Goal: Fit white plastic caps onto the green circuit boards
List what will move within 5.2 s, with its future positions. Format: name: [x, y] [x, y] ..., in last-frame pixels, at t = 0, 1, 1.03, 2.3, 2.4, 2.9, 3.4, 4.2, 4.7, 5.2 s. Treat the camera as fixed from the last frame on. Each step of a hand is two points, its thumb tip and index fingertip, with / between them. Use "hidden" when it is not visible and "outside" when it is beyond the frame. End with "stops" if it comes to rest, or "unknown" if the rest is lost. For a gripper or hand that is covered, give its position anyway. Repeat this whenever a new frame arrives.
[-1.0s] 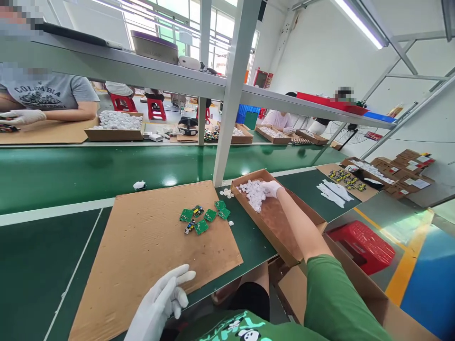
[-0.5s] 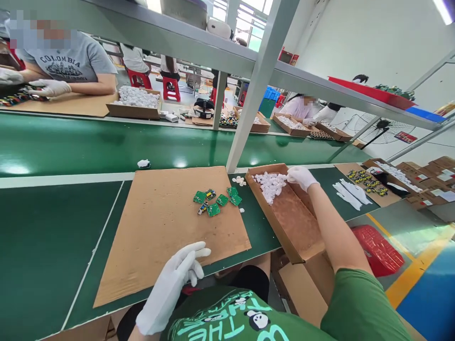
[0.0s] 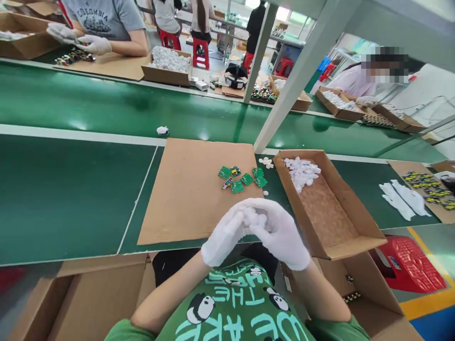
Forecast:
white plastic cap: hidden hidden hidden hidden hidden [234, 219] [231, 219] [226, 218] [220, 217] [228, 219]
white plastic cap: hidden hidden hidden hidden hidden hidden hidden hidden [262, 213] [252, 209]
right hand: [254, 221]/[252, 203] [240, 231]/[240, 219] [240, 231]/[241, 220] [253, 218]/[251, 215] [253, 217]/[253, 218] [249, 215]/[249, 200] [235, 229]/[239, 218] [248, 217]/[250, 208] [254, 218]/[258, 201] [237, 217]/[237, 209]

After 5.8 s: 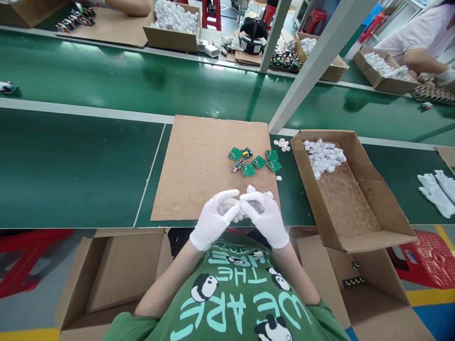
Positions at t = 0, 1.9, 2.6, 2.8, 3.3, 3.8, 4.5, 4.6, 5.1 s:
green circuit board: [237, 166] [237, 166] [237, 166] [237, 166] [234, 167] [243, 187] [250, 220] [257, 226] [269, 239]
white plastic cap: [240, 206] [230, 198] stops
white plastic cap: hidden hidden hidden hidden [291, 213] [280, 216] [262, 222] [265, 228] [261, 235]
left hand: [244, 206]/[239, 193] [234, 198]/[228, 187] [232, 177]/[232, 166] [237, 171]/[239, 157] [235, 175]/[240, 165] [241, 180]/[246, 177] [256, 198]/[260, 218] [258, 202]/[263, 223] [274, 224]/[271, 237]

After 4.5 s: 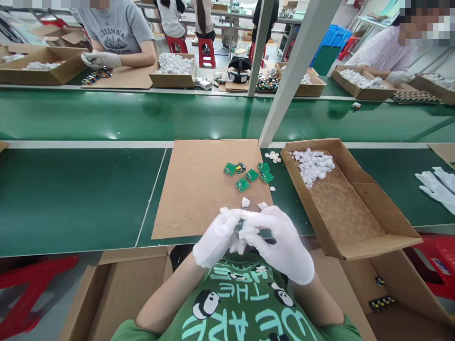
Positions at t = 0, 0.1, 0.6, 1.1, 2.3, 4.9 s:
green circuit board: [240, 230] [246, 234] [254, 246] [241, 246] hidden [203, 134]
white plastic cap: [249, 230] [250, 235] [245, 244] hidden [229, 240] [202, 130]
left hand: [243, 208]/[251, 228] [245, 212]/[253, 233] [258, 231]/[260, 245] [262, 252]/[262, 251] [257, 247]/[263, 247] [196, 205]/[210, 204]
right hand: [248, 233]/[243, 223] [248, 242]/[246, 228] [253, 261]/[250, 236] [248, 255]/[243, 238] [242, 254]/[234, 234] unknown

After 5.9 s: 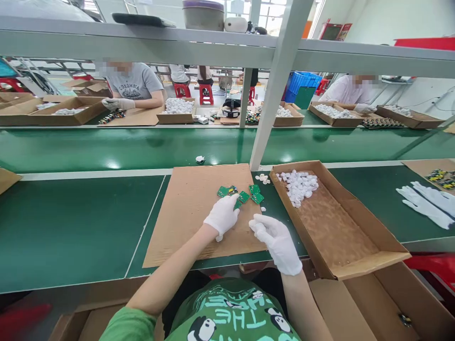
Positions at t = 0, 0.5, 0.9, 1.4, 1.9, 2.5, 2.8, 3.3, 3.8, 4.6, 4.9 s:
green circuit board: [237, 203] [226, 233] [224, 235] [221, 234] [217, 242] [211, 252] [218, 249] [207, 252] [218, 252] [210, 254] [213, 257]
white plastic cap: [245, 225] [251, 226] [241, 229] [228, 234] [222, 246] [217, 259] [213, 253] [213, 254] [213, 254] [208, 259] [209, 255]
left hand: [240, 211]/[240, 199] [221, 231]/[231, 219] [221, 238]/[225, 223] [220, 239]/[221, 221] [229, 241]/[239, 239] [225, 266]/[232, 261] [216, 237]/[230, 252] [229, 263]/[231, 257] [224, 238]/[225, 256] [226, 254]/[238, 264] [219, 239]/[231, 259]
right hand: [255, 230]/[253, 219] [246, 235]/[252, 232] [235, 239]/[232, 234] [228, 237]/[231, 227] [226, 254]/[225, 236] [216, 275]/[217, 256] [217, 274]/[216, 241] [209, 284]/[214, 259] unknown

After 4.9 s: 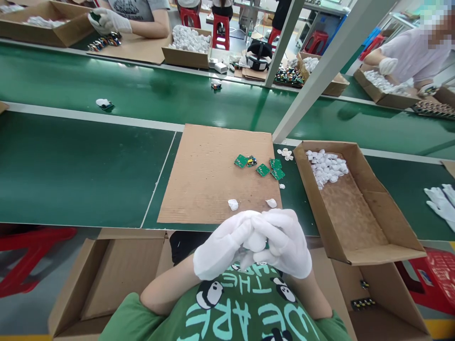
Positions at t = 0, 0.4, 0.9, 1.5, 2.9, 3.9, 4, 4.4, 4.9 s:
green circuit board: [260, 243] [241, 235] [246, 222] [257, 132] [168, 61] stops
green circuit board: [241, 161] [241, 161] [241, 161] [241, 161] [270, 224] [269, 235] [260, 239] [258, 241] [268, 248]
white plastic cap: [255, 241] [249, 230] [243, 219] [258, 128] [167, 57] stops
white plastic cap: [271, 203] [271, 203] [271, 203] [271, 203] hidden [270, 233] [261, 239] [255, 243] [260, 244]
left hand: [253, 217]/[263, 238] [258, 250]/[261, 245] [250, 206]/[253, 214] [243, 165]/[239, 156] [263, 233]/[264, 201] [259, 241]/[272, 212] [258, 233]/[272, 220] [275, 259]/[270, 250] [276, 243]/[282, 256]
right hand: [258, 261]/[255, 220] [256, 244]/[246, 222] [241, 227]/[235, 205] [253, 140]/[256, 133] [278, 238]/[277, 224] [267, 242]/[280, 234] [265, 242]/[273, 230] [255, 255]/[269, 241] [271, 266]/[269, 239]

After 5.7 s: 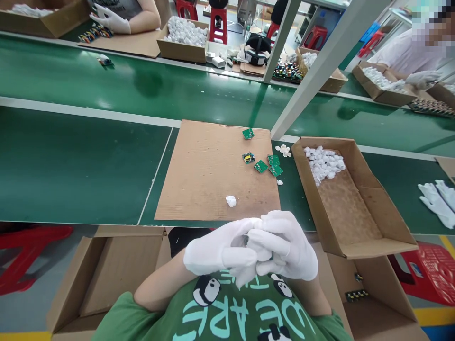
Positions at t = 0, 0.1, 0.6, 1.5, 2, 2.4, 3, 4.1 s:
green circuit board: [251, 243] [251, 245] [255, 245] [247, 244] [248, 246] [251, 247] [235, 211] [223, 117]
white plastic cap: [259, 248] [260, 250] [256, 242] [253, 244] [254, 245] [254, 245] [231, 210] [224, 113]
left hand: [265, 267]/[261, 263] [262, 253]/[266, 255] [268, 256]/[273, 261] [262, 261]/[269, 265] [261, 269]/[263, 275] [261, 227]/[254, 256] unknown
right hand: [257, 266]/[248, 233] [262, 270]/[252, 234] [258, 263]/[255, 229] [252, 260]/[247, 235] [253, 268]/[253, 241] [248, 263]/[259, 232] [225, 210]/[227, 202] [285, 220]/[282, 208]

